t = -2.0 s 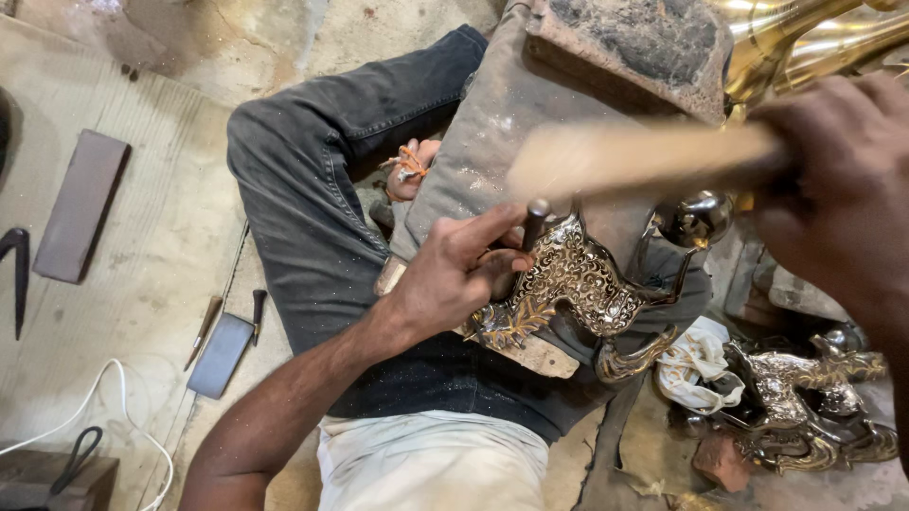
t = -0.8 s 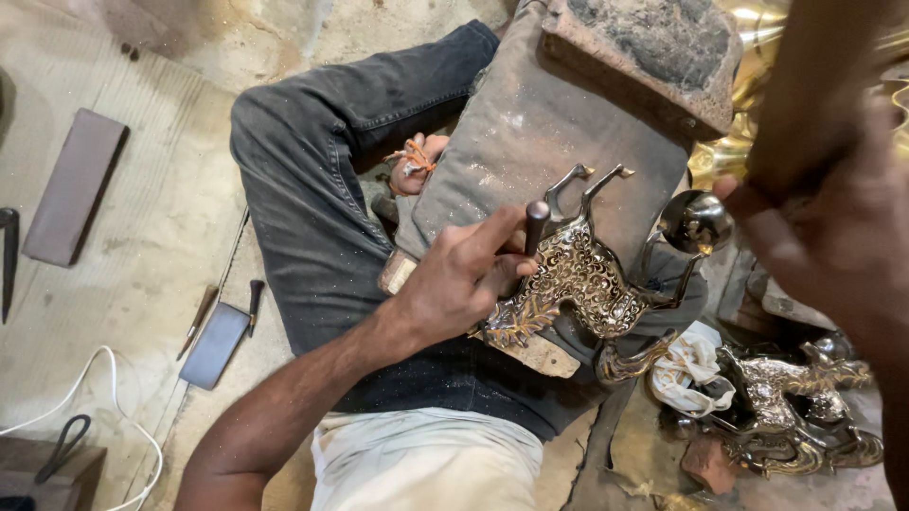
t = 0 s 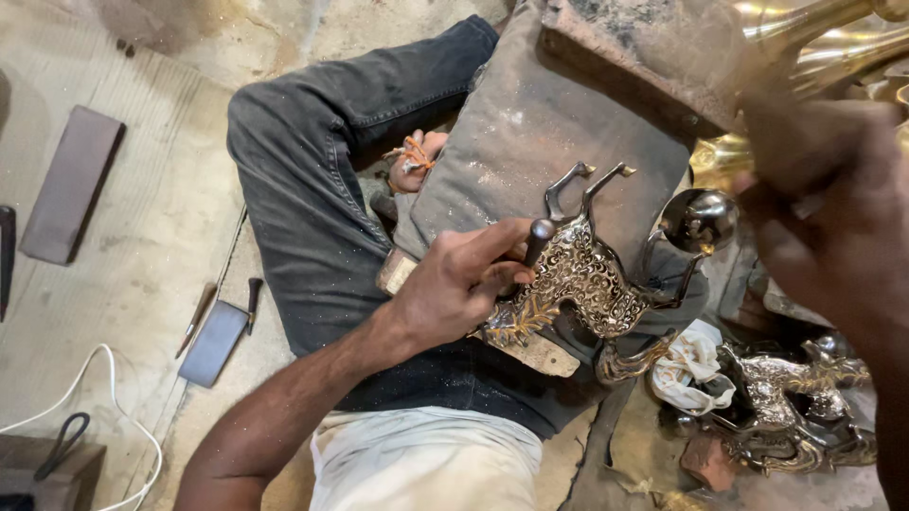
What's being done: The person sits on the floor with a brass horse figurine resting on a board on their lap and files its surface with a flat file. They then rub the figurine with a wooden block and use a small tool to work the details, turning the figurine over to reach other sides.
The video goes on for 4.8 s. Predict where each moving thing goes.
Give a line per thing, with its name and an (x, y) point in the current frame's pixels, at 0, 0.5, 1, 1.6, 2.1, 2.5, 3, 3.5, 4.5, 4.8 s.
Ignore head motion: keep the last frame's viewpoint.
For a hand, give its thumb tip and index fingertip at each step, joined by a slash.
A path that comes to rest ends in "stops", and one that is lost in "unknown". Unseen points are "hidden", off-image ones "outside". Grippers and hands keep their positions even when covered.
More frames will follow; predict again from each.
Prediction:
flat wooden mallet stick: (774, 106) (704, 146) (685, 178) (846, 122) (725, 188) (656, 230) (820, 210) (683, 257) (668, 349) (662, 354)
small dark steel chisel: (535, 246) (541, 248) (541, 248) (542, 249) (547, 246) (534, 266) (564, 269) (571, 285) (581, 329) (578, 332)
left hand: (520, 268)/(540, 228) (520, 274)/(544, 233) (510, 269)/(542, 240) (523, 277)/(548, 234) (523, 277)/(545, 234) (530, 285)/(559, 243) (518, 280)/(567, 253) (539, 314)/(580, 272) (536, 337)/(619, 318) (535, 342)/(613, 321)
right hand: (745, 189)/(803, 124) (745, 194)/(774, 185) (745, 196)/(779, 139) (743, 198)/(775, 166) (737, 226)/(782, 183) (745, 244)/(761, 199) (728, 240)/(753, 231) (661, 319)/(704, 280) (666, 341)/(695, 329) (662, 356)/(677, 340)

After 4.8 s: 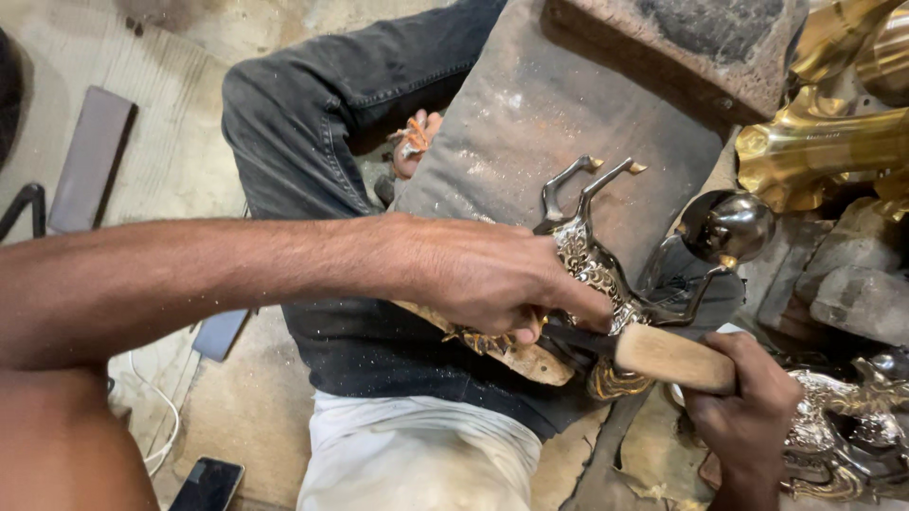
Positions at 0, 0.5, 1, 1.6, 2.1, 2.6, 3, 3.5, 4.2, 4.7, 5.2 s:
flat wooden mallet stick: (682, 361) (677, 368) (719, 377) (685, 376) (685, 376) (743, 376) (715, 372) (743, 302) (688, 299) (867, 249) (870, 259)
small dark steel chisel: (578, 338) (577, 341) (578, 342) (575, 342) (571, 341) (569, 338) (564, 327) (550, 266) (548, 290) (562, 277) (565, 280)
left hand: (531, 345)/(617, 329) (529, 339)/(622, 330) (525, 340)/(622, 334) (524, 342)/(626, 335) (527, 344)/(612, 332) (526, 340)/(610, 331) (516, 324)/(599, 322) (520, 293)/(573, 249) (520, 307)/(577, 268) (528, 293)/(575, 249) (525, 293)/(578, 254)
right hand: (683, 362)/(701, 348) (688, 363)/(707, 347) (685, 349)/(720, 346) (695, 358)/(720, 343) (700, 360)/(722, 347) (716, 361)/(734, 340) (718, 354)/(752, 334) (729, 338)/(790, 307) (762, 312)/(774, 274) (735, 293)/(765, 293) (746, 285)/(779, 280)

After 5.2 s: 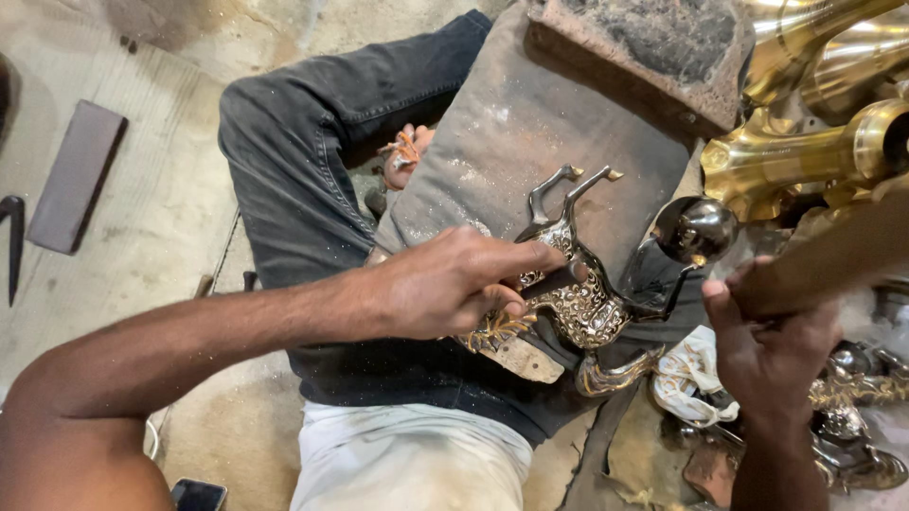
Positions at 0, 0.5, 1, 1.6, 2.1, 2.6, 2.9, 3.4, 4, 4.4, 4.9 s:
flat wooden mallet stick: (824, 258) (826, 257) (770, 282) (679, 277) (834, 237) (786, 241) (677, 265) (680, 259) (794, 244) (697, 244) (742, 252)
small dark steel chisel: (551, 282) (556, 288) (549, 294) (551, 278) (550, 281) (553, 276) (548, 273) (549, 268) (556, 262) (556, 254) (558, 253)
left hand: (514, 296)/(563, 257) (520, 307)/(573, 266) (514, 305)/(568, 275) (522, 304)/(572, 254) (525, 307)/(572, 263) (524, 303)/(571, 257) (525, 290)/(565, 250) (528, 288)/(570, 242) (534, 291)/(568, 243) (541, 295)/(576, 237) (537, 286)/(570, 231)
right hand: (717, 286)/(746, 280) (716, 290)/(754, 276) (720, 295)/(755, 274) (723, 305)/(743, 272) (746, 282)/(783, 260) (759, 283)/(793, 254) (760, 274)/(786, 244) (766, 271)/(775, 248) (755, 261)/(790, 234) (757, 268)/(795, 234) (759, 269)/(792, 254)

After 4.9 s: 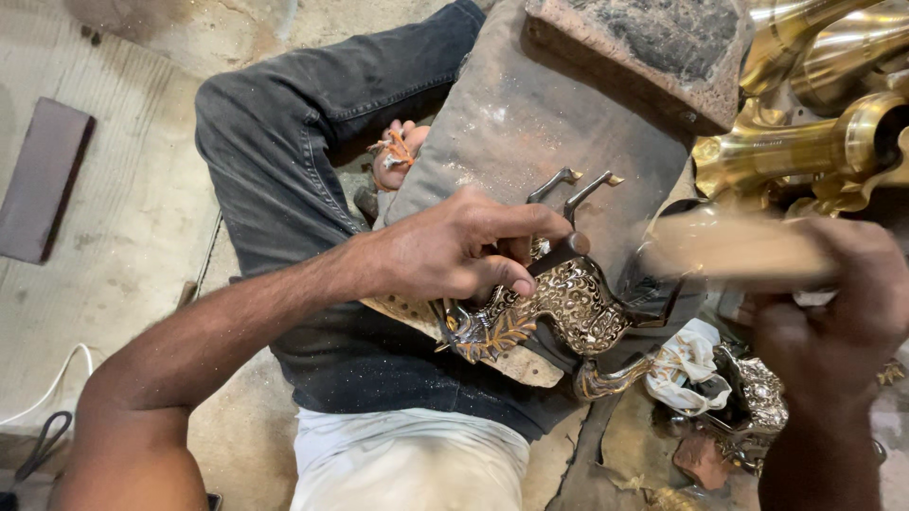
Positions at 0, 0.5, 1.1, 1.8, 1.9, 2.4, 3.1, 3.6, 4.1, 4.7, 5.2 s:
flat wooden mallet stick: (739, 250) (765, 230) (712, 206) (777, 209) (692, 180) (677, 164) (782, 136) (659, 184) (652, 177) (666, 161) (737, 75)
small dark steel chisel: (557, 255) (558, 250) (559, 245) (558, 231) (558, 229) (554, 225) (553, 218) (540, 222) (535, 213) (524, 186) (520, 190)
left hand: (535, 289)/(568, 232) (540, 288)/(574, 230) (540, 282)/(580, 219) (538, 270)/(575, 212) (540, 266)/(577, 203) (540, 264)/(578, 197) (534, 262)/(565, 195) (529, 259)/(563, 191) (527, 253)/(555, 194) (516, 236)/(537, 177) (513, 238)/(530, 202)
right hand: (755, 266)/(789, 252) (758, 256)/(797, 224) (764, 239)/(776, 231) (754, 249)/(800, 209) (764, 254)/(788, 204) (760, 242)/(783, 191) (762, 217)/(762, 157) (746, 223)/(763, 150) (782, 223)/(777, 155) (752, 201)/(779, 124) (752, 153)/(778, 95)

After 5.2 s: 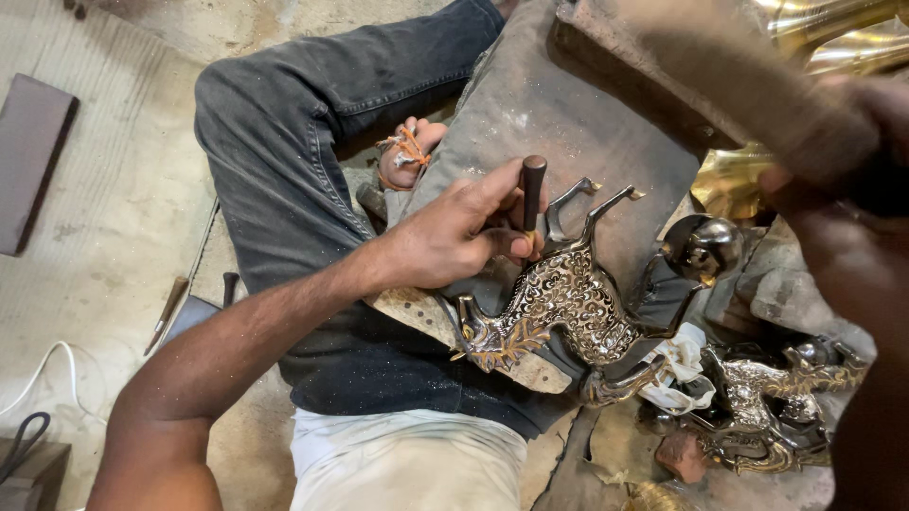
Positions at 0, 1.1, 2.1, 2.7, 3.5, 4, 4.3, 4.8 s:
engraved brass horse figurine: (579, 302) (579, 302) (579, 302) (553, 285) (669, 223) (616, 174) (633, 184) (633, 184)
flat wooden mallet stick: (753, 92) (594, 110) hidden hidden hidden hidden hidden hidden
small dark steel chisel: (531, 194) (478, 194) (430, 232) (414, 248) (434, 348) (433, 367) (480, 389) (460, 421)
thin black cord: hidden hidden hidden hidden (383, 242) (387, 265) (411, 289) (405, 303)
left hand: (522, 242)/(540, 207) (488, 240)/(494, 200) (429, 255)/(420, 245) (397, 278)/(405, 247) (414, 359)/(402, 352) (397, 369)/(410, 361) (414, 383)/(440, 371) (435, 404)/(430, 393)
right hand: (761, 169)/(792, 115) (750, 168)/(737, 96) (641, 307)/(668, 270) (547, 211)/(496, 191) (781, 203)/(760, 173) (594, 219)/(598, 223) (616, 252)/(641, 240) (449, 381)/(436, 350)

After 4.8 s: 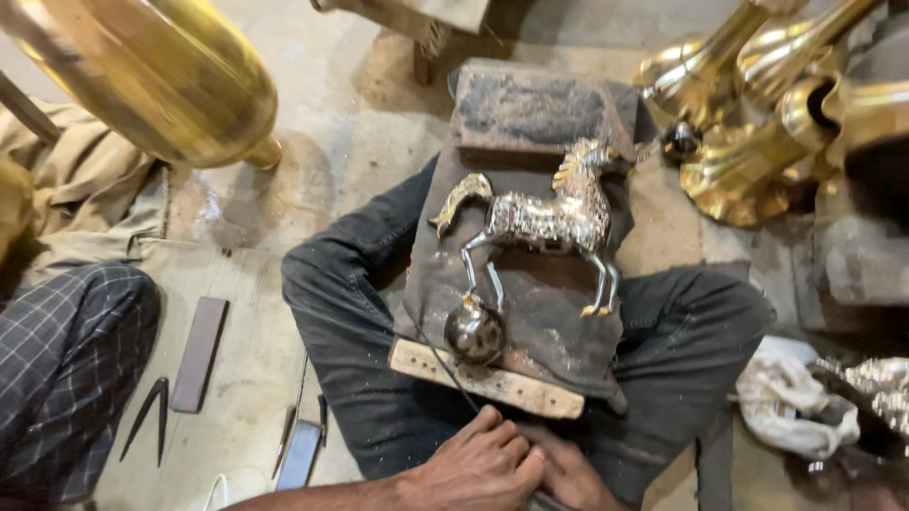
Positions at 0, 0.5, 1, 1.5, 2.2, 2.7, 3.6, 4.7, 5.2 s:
flat wooden mallet stick: hidden hidden hidden hidden hidden (671, 302) (508, 151) (468, 148) (485, 179)
small dark steel chisel: (547, 501) (525, 428) (438, 378) (410, 294) (397, 242) (438, 212) (458, 228) (458, 245) (465, 258)
thin black cord: (457, 386) (543, 392) (496, 367) (499, 313) (525, 321) stops
left hand: (517, 487)/(507, 474) (489, 434)/(493, 412) (424, 388)/(404, 378) (435, 322)/(417, 285) (408, 266)/(406, 247) (462, 242)/(454, 214) (481, 254)/(456, 211) (486, 269)/(445, 236) (492, 274)/(452, 243)
right hand: (528, 462)/(510, 434) (585, 410)/(583, 394) (552, 389)/(552, 379) (572, 385)/(574, 366) (630, 379)/(629, 365) (663, 319)/(671, 307) (608, 90)/(591, 88) (595, 102)/(552, 87) (584, 106)/(542, 89)

